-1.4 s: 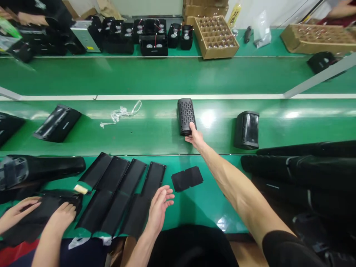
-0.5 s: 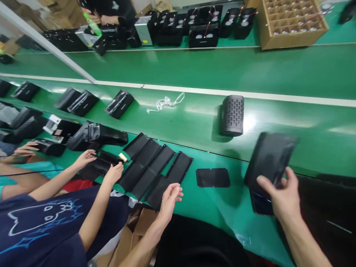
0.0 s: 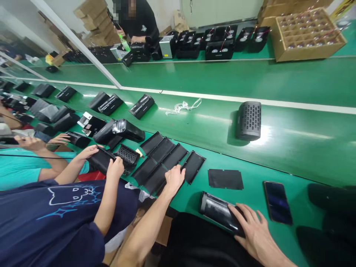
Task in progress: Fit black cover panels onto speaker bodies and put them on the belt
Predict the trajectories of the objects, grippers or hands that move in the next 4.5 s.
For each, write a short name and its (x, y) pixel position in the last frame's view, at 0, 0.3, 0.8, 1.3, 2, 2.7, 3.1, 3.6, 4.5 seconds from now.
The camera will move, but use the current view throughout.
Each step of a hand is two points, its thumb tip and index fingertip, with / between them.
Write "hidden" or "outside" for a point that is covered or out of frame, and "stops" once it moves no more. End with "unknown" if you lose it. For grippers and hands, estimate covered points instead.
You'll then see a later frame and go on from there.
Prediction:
black speaker body: (222, 213) (227, 219) stops
black curved cover panel: (192, 166) (195, 168) (225, 197) (227, 208) stops
left hand: (183, 170)/(182, 170) (185, 169)/(185, 173) (191, 173)/(198, 183) (205, 187)/(204, 186) (205, 192)/(204, 189) (206, 195)/(206, 189) (208, 189)/(199, 190) (207, 187)/(199, 191) (205, 197)/(205, 188)
right hand: (242, 228)/(229, 206) (225, 199)/(226, 189) (248, 202)/(234, 191) (248, 210)/(240, 199) (248, 207)/(240, 200) (249, 208)/(242, 202) (247, 209)/(240, 202) (248, 208)/(241, 202) (249, 213)/(243, 204)

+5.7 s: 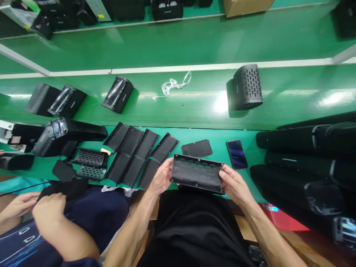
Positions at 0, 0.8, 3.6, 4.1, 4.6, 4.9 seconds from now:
black speaker body: (199, 190) (195, 185) (190, 167) (201, 188) (198, 191) (202, 179)
black curved cover panel: (198, 174) (157, 174) (186, 177) (198, 199) (197, 194) (203, 181)
left hand: (166, 172)/(178, 160) (135, 175)/(162, 166) (179, 158)/(184, 154) (181, 174)/(181, 160) unknown
right hand: (219, 170)/(210, 165) (206, 193)/(199, 173) (200, 186)/(222, 159) (222, 194)/(222, 180) (215, 184)/(215, 181) (222, 177)/(215, 176)

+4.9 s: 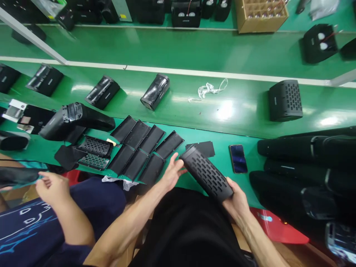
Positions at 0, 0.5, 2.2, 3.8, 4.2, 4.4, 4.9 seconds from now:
black speaker body: (207, 174) (200, 186) (201, 186) (251, 103) stops
black curved cover panel: (208, 176) (199, 196) (201, 186) (256, 102) stops
black curved cover panel: (169, 145) (169, 145) (169, 145) hidden (181, 153) (202, 168) (196, 174)
left hand: (174, 167)/(177, 156) (191, 198)/(198, 168) unknown
right hand: (224, 176)/(216, 176) (226, 185)/(218, 165) (217, 178)/(216, 180) unknown

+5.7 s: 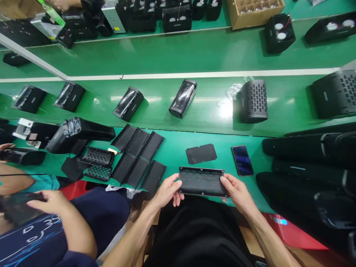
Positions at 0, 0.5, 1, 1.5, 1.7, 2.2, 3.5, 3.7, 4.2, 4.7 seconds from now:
black curved cover panel: (202, 182) (203, 182) (204, 181) (203, 178) (203, 177) (203, 176) (205, 176) stops
left hand: (182, 180)/(184, 181) (183, 183)/(184, 181) (184, 183)/(184, 181) (185, 179)/(185, 179) (185, 178)/(185, 178) (184, 177)/(184, 177) (187, 176)/(186, 175) stops
right hand: (219, 177)/(218, 180) (220, 177)/(219, 179) (222, 176)/(221, 179) (219, 172)/(218, 175) (219, 172)/(218, 175) (218, 169)/(218, 174) (223, 170)/(222, 173) stops

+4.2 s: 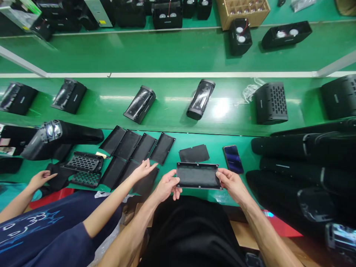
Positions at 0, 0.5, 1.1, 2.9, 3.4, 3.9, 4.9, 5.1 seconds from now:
black curved cover panel: (198, 176) (199, 175) (198, 176) (186, 171) (181, 164) (172, 158) (186, 179) (189, 176)
black speaker body: (201, 99) (201, 99) (201, 99) (201, 99) (194, 93) (184, 119) (129, 243) (144, 230)
left hand: (181, 178)/(180, 178) (181, 177)/(180, 177) (181, 180)/(179, 176) (66, 184)/(75, 188) (52, 182)/(76, 178) (154, 149)/(166, 149) (178, 171)/(190, 156) (182, 168)/(193, 155)
right hand: (215, 172)/(215, 175) (215, 171)/(215, 175) (215, 172)/(214, 172) (222, 116)/(219, 122) (200, 104)/(212, 99) (230, 130)/(221, 128) (195, 182)/(209, 153) (196, 179)/(210, 150)

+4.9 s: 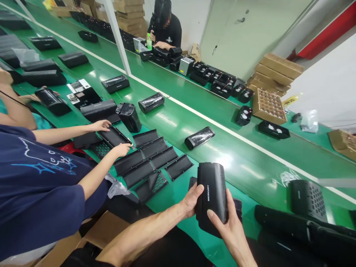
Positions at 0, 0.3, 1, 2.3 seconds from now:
black curved cover panel: (201, 200) (202, 200) (205, 221) (197, 222)
black speaker body: (212, 197) (213, 198) (224, 204) (212, 214)
left hand: (202, 187)/(210, 183) (206, 187)/(211, 184) (196, 194)/(196, 175) (188, 195)/(184, 197)
right hand: (211, 207)/(227, 190) (211, 204)/(226, 188) (225, 244)/(229, 220) (222, 224)/(218, 218)

